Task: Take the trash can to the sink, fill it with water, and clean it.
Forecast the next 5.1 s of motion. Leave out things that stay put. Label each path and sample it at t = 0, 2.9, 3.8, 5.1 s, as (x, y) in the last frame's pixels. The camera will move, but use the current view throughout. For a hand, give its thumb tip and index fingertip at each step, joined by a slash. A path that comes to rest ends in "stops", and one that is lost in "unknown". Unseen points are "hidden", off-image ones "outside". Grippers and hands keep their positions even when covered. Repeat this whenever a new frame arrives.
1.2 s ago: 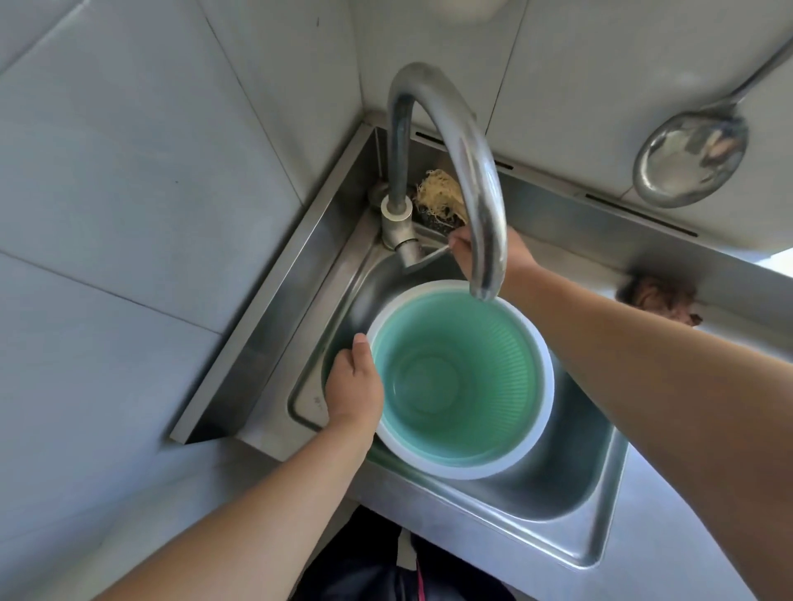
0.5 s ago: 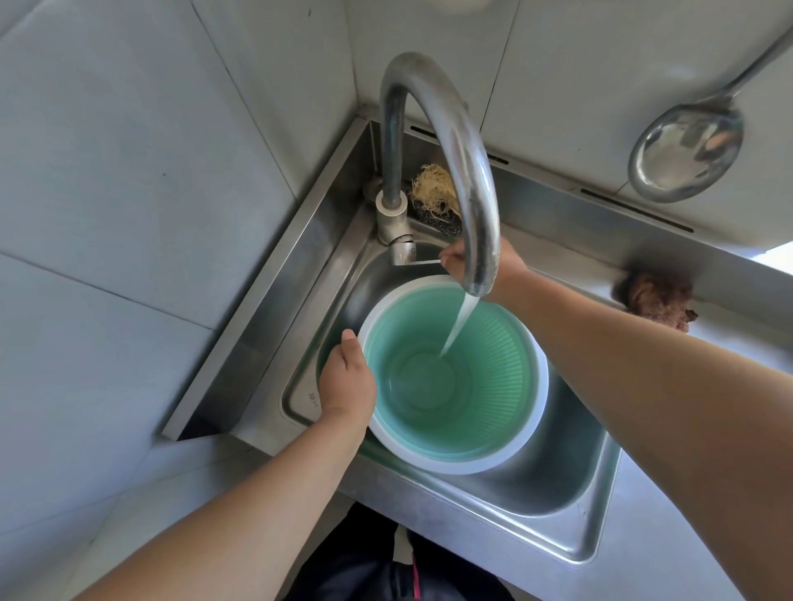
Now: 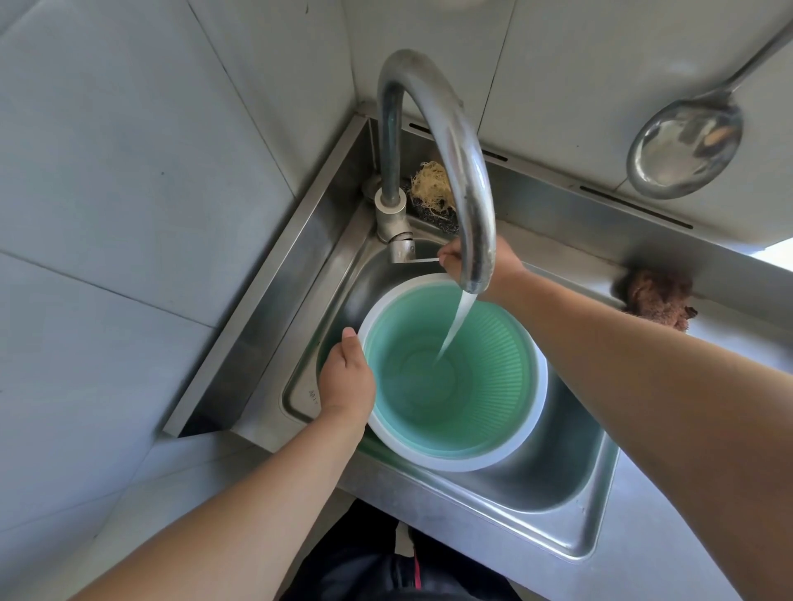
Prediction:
green ribbed trash can with white rim: (451, 372) (452, 372) (472, 380) (515, 394)
left hand: (345, 329)/(365, 344) (346, 330)/(366, 344) (381, 315)/(392, 328) (407, 322)/(421, 336)
right hand: (452, 264)/(443, 261) (451, 231)/(456, 228) (582, 369)/(568, 408) (641, 390)/(624, 407)

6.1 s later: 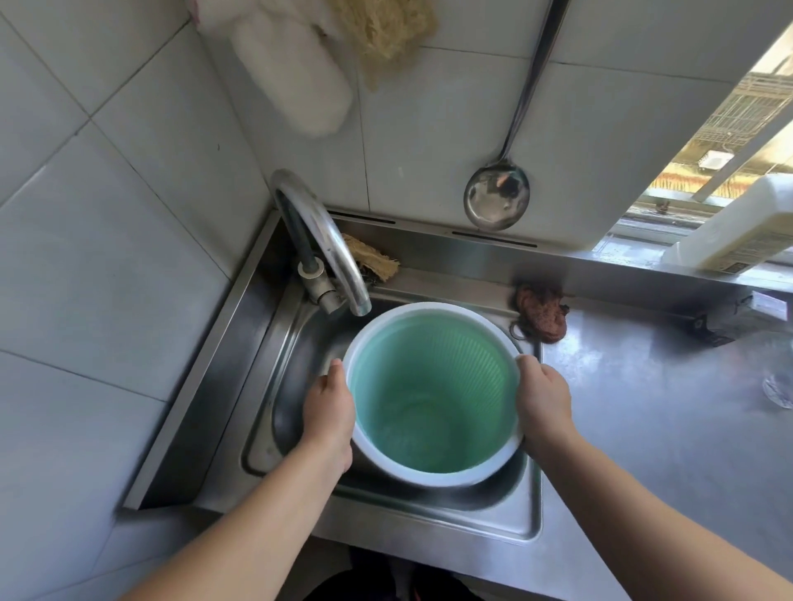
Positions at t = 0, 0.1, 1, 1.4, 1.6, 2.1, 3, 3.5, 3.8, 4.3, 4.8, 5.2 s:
green ribbed trash can with white rim: (434, 394) (430, 388) (417, 374) (428, 374) (431, 382) (453, 417) (446, 425) (448, 430) (451, 432) (457, 437) (466, 433) (475, 434)
left hand: (335, 360)/(350, 371) (332, 357)/(349, 368) (320, 356)/(340, 364) (342, 357)/(359, 356) (345, 374)/(361, 372) (356, 417)/(371, 414) (353, 443)/(356, 432) (356, 453)/(358, 446) (363, 457)/(358, 453) (371, 464)/(363, 463) (383, 466)/(366, 467) (395, 472)/(374, 472)
right hand: (520, 362)/(517, 380) (517, 355)/(515, 373) (501, 325)/(478, 315) (502, 294)/(487, 289) (490, 281)/(478, 296) (470, 301)/(470, 312) (427, 304)/(426, 312) (414, 309)/(417, 321) (417, 310)/(417, 320) (416, 313)/(415, 322) (419, 309)/(418, 319) (421, 309)/(418, 317)

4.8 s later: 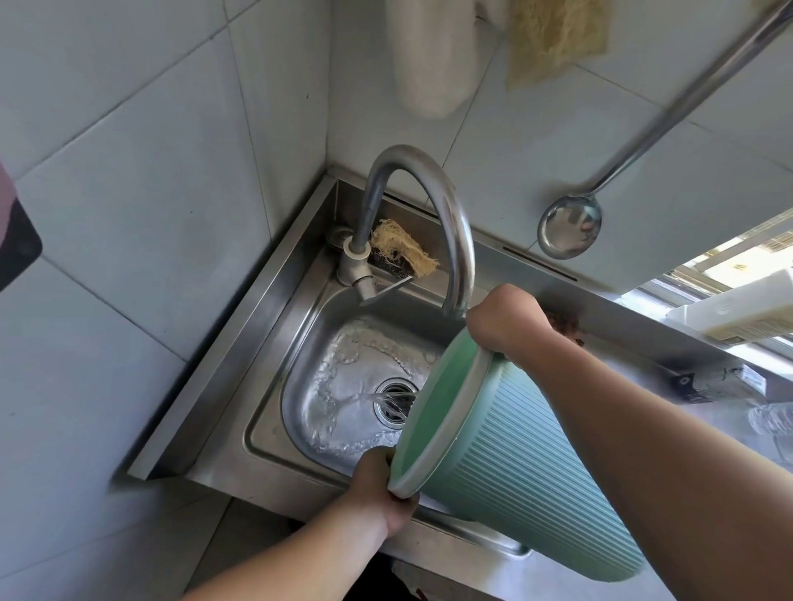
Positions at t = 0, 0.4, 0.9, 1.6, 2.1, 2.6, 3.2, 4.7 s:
green ribbed trash can with white rim: (514, 454) (523, 456) (537, 466) (541, 473) (503, 397) (439, 394) (439, 394) (465, 411)
reddish-brown cleaning rag: (565, 328) (565, 328) (565, 328) (565, 328) (565, 328) (565, 328) (556, 328) (439, 348)
left hand: (406, 468)/(394, 468) (417, 476)/(401, 474) (434, 484)/(428, 476) (434, 491)/(432, 482) (390, 399)/(409, 395) (357, 350)/(368, 372) (365, 354)/(379, 374) (405, 363)/(407, 395)
right hand: (487, 322)/(486, 332) (491, 322)/(487, 330) (499, 327)/(497, 335) (505, 333)/(502, 341) (525, 294)/(530, 310) (515, 366)/(518, 387) (537, 344)/(562, 336) (433, 331)/(426, 333)

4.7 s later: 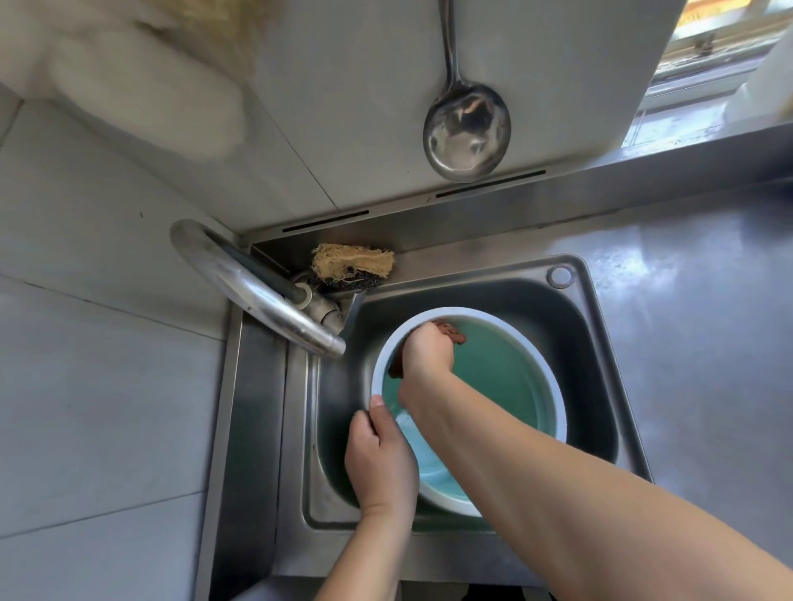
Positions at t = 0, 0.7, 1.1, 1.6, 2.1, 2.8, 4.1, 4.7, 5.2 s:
green ribbed trash can with white rim: (470, 409) (485, 428) (498, 418) (500, 421) (488, 426) (469, 420) (454, 438) (438, 439) (429, 446)
reddish-brown cleaning rag: (428, 343) (465, 496) (526, 399) (498, 392) (447, 479) (406, 387) (427, 396) (378, 456) (398, 408)
left hand: (371, 397)/(396, 425) (396, 378)/(396, 424) (421, 358)/(415, 404) (421, 361)/(416, 408) (403, 375)/(403, 422) (379, 383)/(390, 416) (373, 394)/(367, 438) (349, 395)/(357, 436) (338, 412)/(349, 440)
right hand: (411, 330)/(414, 332) (466, 501)/(467, 496) (526, 414)/(527, 398) (499, 412)/(485, 382) (422, 467)/(426, 470) (391, 394)/(386, 402) (437, 419)/(429, 384) (382, 454)/(386, 462) (398, 425)/(388, 394)

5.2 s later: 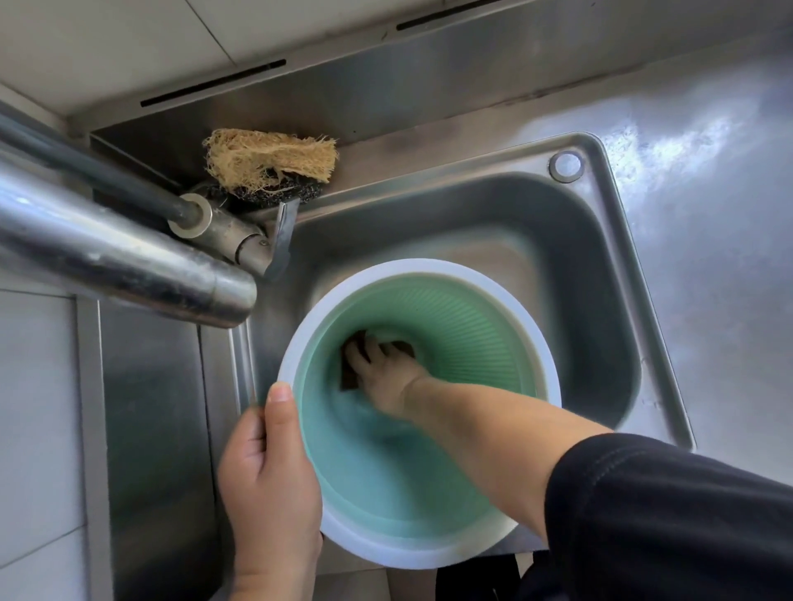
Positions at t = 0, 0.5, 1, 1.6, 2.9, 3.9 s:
green ribbed trash can with white rim: (419, 413) (436, 402) (437, 400) (430, 388) (490, 412) (468, 413)
reddish-brown cleaning rag: (363, 358) (444, 373) (356, 370) (335, 383) (428, 327) (375, 384)
left hand: (277, 388)/(302, 418) (295, 375)/(322, 410) (298, 376)/(324, 409) (289, 365)/(323, 378) (356, 360)/(349, 417) (328, 384)/(342, 433)
right hand: (364, 375)/(347, 339) (416, 394)/(418, 363) (355, 350)/(346, 344) (336, 403)/(324, 413) (445, 354)/(412, 328) (377, 382)/(373, 369)

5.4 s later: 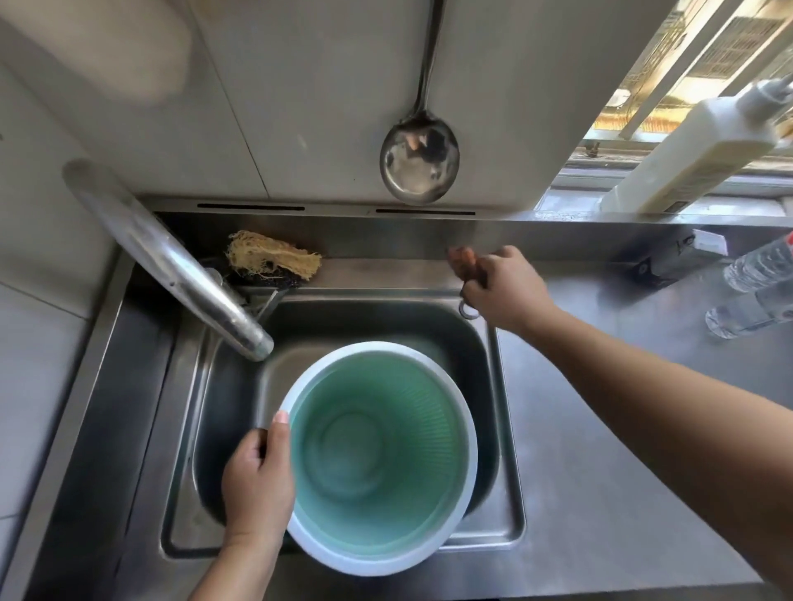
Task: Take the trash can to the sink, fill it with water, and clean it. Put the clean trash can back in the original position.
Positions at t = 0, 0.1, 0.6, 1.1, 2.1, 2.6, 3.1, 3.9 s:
green ribbed trash can with white rim: (377, 459) (378, 457) (381, 442) (366, 468) outside outside outside outside
reddish-brown cleaning rag: (468, 265) (483, 257) (481, 268) (499, 281) (499, 281) (499, 281) hidden hidden
left hand: (280, 414)/(288, 457) (280, 414)/(289, 455) (277, 414)/(300, 433) (264, 417)/(272, 463) (530, 497)/(479, 491) outside outside outside
right hand: (471, 285)/(477, 289) (488, 270)/(495, 269) (470, 300)/(496, 273) (464, 467)/(465, 463) outside outside outside outside

